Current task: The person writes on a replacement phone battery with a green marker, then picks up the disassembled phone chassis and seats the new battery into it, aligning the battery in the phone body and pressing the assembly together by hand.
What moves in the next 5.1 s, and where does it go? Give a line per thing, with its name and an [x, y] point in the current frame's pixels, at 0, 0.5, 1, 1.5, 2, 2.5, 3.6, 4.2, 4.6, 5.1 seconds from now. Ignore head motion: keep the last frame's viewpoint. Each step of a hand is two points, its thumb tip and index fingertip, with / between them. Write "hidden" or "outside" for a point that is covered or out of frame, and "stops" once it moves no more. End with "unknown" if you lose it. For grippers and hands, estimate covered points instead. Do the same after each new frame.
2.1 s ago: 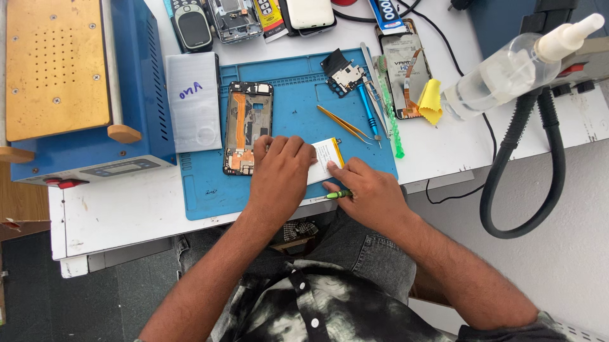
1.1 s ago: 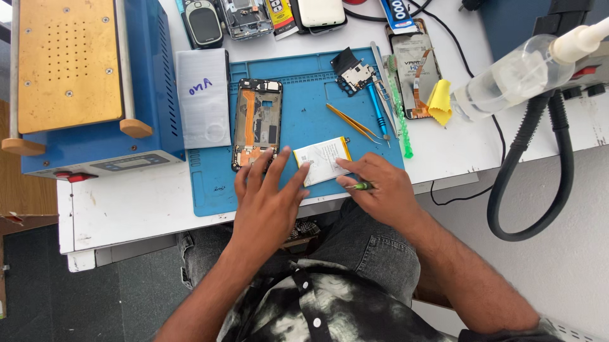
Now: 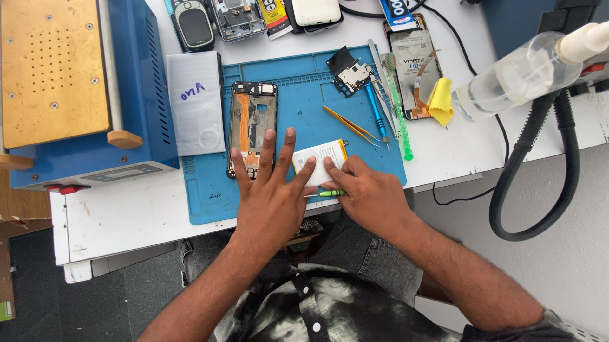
green precision screwdriver: [332, 194] [331, 190] [330, 192] [329, 191] [329, 192] [330, 192] [335, 196] [413, 164] [419, 163] [357, 148]
left hand: [310, 189]/[311, 164] [308, 184]/[306, 166] [310, 186]/[309, 160] [309, 184]/[304, 161] [309, 185]/[305, 163] [309, 188]/[307, 169] [309, 188]/[306, 176] [310, 206]/[300, 196] [322, 217]/[303, 177] [320, 210]/[302, 187]
right hand: [333, 188]/[325, 162] [333, 185]/[324, 161] [329, 184]/[324, 163] [327, 184]/[323, 165] [327, 184]/[324, 164] [327, 184]/[324, 163] [328, 184]/[323, 168] [379, 159]/[372, 145] [407, 140]/[386, 162] [340, 159]/[341, 154]

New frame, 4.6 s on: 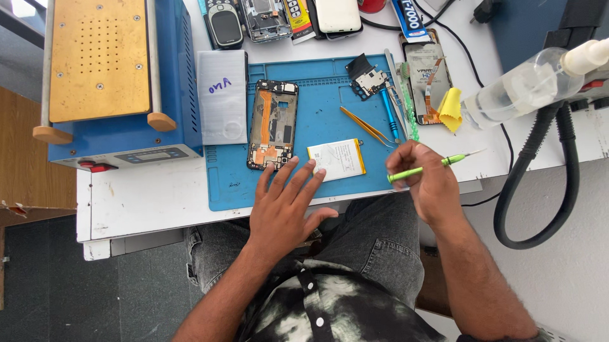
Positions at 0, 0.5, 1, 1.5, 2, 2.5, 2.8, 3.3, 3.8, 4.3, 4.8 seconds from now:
white phone battery with yellow edges: [336, 161] [336, 161] [324, 165] [323, 167] [323, 168] [334, 160] [329, 162] [330, 162] [332, 156] [332, 154] [336, 160]
green precision screwdriver: [430, 166] [371, 150] [326, 140] [324, 142] [324, 137] [354, 124] [342, 136] [343, 140] [335, 169] [335, 165] [375, 155]
left hand: [335, 214]/[319, 175] [332, 208]/[316, 185] [333, 204]/[316, 184] [334, 206]/[318, 184] [333, 206]/[318, 184] [333, 206]/[316, 183] [332, 206]/[317, 184] [333, 205]/[315, 184] [332, 203]/[310, 187] [332, 203]/[311, 183] [334, 204]/[312, 180]
right hand: [420, 144]/[398, 164] [354, 159]/[354, 156] [315, 152]/[319, 148] [312, 155]/[315, 152] [312, 153]/[314, 150] [330, 141]/[329, 140] [331, 149]/[335, 146] [332, 153]/[336, 151] [328, 179]/[328, 174] [324, 175]/[326, 172] [359, 165]/[359, 161]

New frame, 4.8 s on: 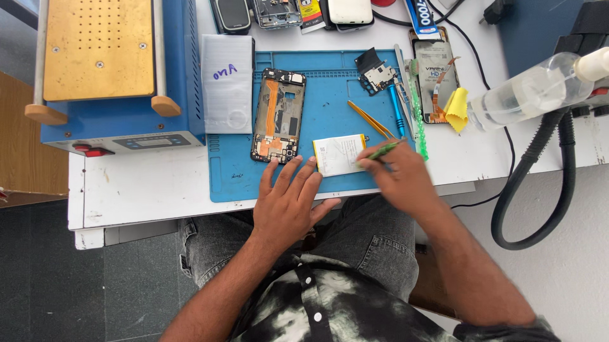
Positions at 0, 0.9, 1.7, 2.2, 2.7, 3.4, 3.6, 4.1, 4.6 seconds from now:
white phone battery with yellow edges: [340, 156] [333, 158] [334, 157] [334, 157] [341, 155] [356, 158] [352, 168] [344, 173] [347, 172]
green precision screwdriver: [380, 153] [351, 133] [351, 124] [350, 141] [413, 155] [415, 172] [393, 178] [390, 181] [394, 167]
left hand: [336, 200]/[315, 176] [336, 201]/[321, 177] [336, 200]/[323, 176] [336, 200]/[322, 175] [328, 190]/[320, 177] [340, 173]/[342, 150] [341, 177]/[339, 165] [336, 175]/[334, 167] [336, 180]/[335, 160]
right hand: [363, 162]/[363, 158] [339, 145]/[341, 142] [337, 136]/[338, 133] [339, 150]/[344, 149] [391, 143]/[379, 130] [391, 158]/[392, 139] [366, 172]/[372, 154] [360, 175]/[362, 160] [363, 163]/[361, 151]

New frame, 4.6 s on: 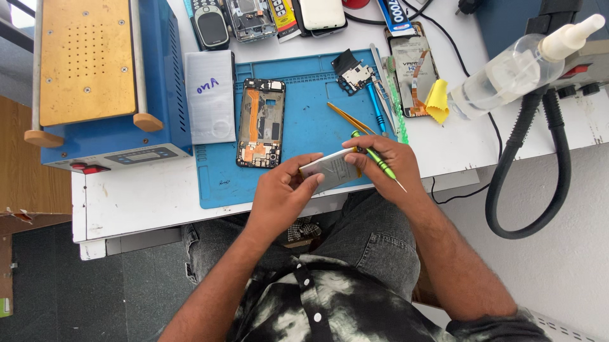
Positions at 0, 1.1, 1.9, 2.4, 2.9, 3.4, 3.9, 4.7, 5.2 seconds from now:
white phone battery with yellow edges: [332, 169] [316, 155] [322, 147] [327, 153] [330, 161] [328, 163] [326, 155] [318, 144] [321, 147]
green precision screwdriver: [379, 161] [342, 158] [332, 165] [355, 150] [340, 161] [360, 137] [378, 129] [360, 173] [359, 173]
left hand: [321, 177]/[321, 158] [317, 172]/[315, 155] [317, 172]/[315, 159] [322, 171]/[320, 157] [325, 175]/[324, 160] [327, 173]/[324, 158] [329, 174]/[314, 146] [296, 169]/[291, 132] [311, 173]/[295, 131]
right hand: [347, 158]/[345, 147] [317, 160]/[316, 151] [313, 160]/[314, 158] [329, 153]/[330, 150] [320, 169]/[324, 165] [336, 147]/[341, 144] [352, 136]/[345, 136] [337, 169]/[339, 143] [336, 170]/[341, 145]

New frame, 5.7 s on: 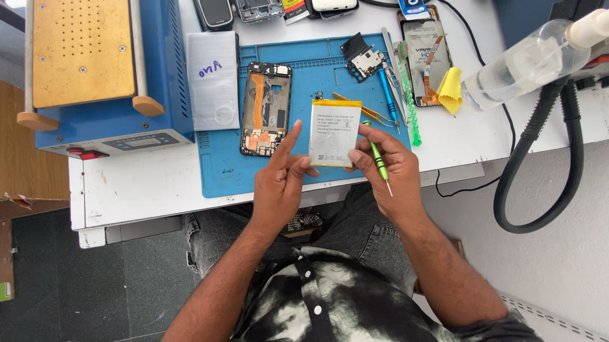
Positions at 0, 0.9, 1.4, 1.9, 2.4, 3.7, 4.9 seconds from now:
white phone battery with yellow edges: [334, 134] [327, 136] [323, 136] [311, 143] [324, 143] [317, 151] [319, 131]
green precision screwdriver: [378, 160] [382, 159] [369, 167] [358, 178] [371, 160] [349, 143] [353, 149]
left hand: [310, 159]/[297, 123] [326, 172]/[297, 120] [321, 171]/[294, 121] [302, 158]/[271, 112] [321, 166]/[289, 115] [322, 162]/[309, 179] [283, 119]/[301, 82]
right hand: [355, 155]/[357, 130] [354, 155]/[352, 140] [344, 171]/[344, 134] [331, 179]/[337, 145] [348, 151]/[347, 136] [345, 134]/[343, 120] [347, 145]/[345, 127]

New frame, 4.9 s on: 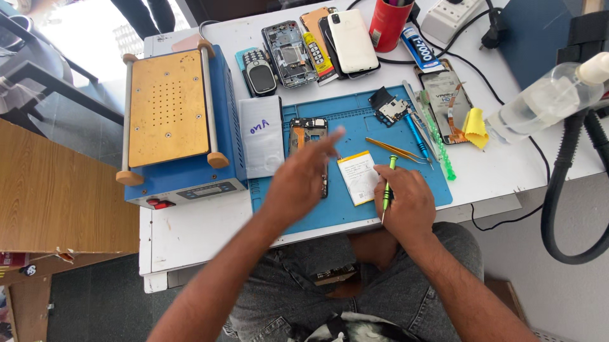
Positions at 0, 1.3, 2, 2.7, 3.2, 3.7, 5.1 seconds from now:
green precision screwdriver: [388, 187] [389, 195] [405, 186] [411, 114] [409, 130] [391, 139] [391, 139]
open phone chassis with orange flex cable: [308, 152] [315, 159] [347, 133] [352, 170] [309, 133] [319, 135] [330, 136]
left hand: [322, 164]/[337, 131] [320, 133]/[316, 112] [306, 108]/[306, 105] [301, 122]/[373, 138] [259, 106]/[320, 100] [273, 107]/[333, 103] [291, 107]/[325, 117]
right hand: [381, 184]/[378, 168] [380, 185]/[380, 173] [385, 175]/[377, 157] [380, 110]/[371, 109] [404, 140]/[419, 146] [365, 178]/[361, 159] [406, 165]/[411, 153]

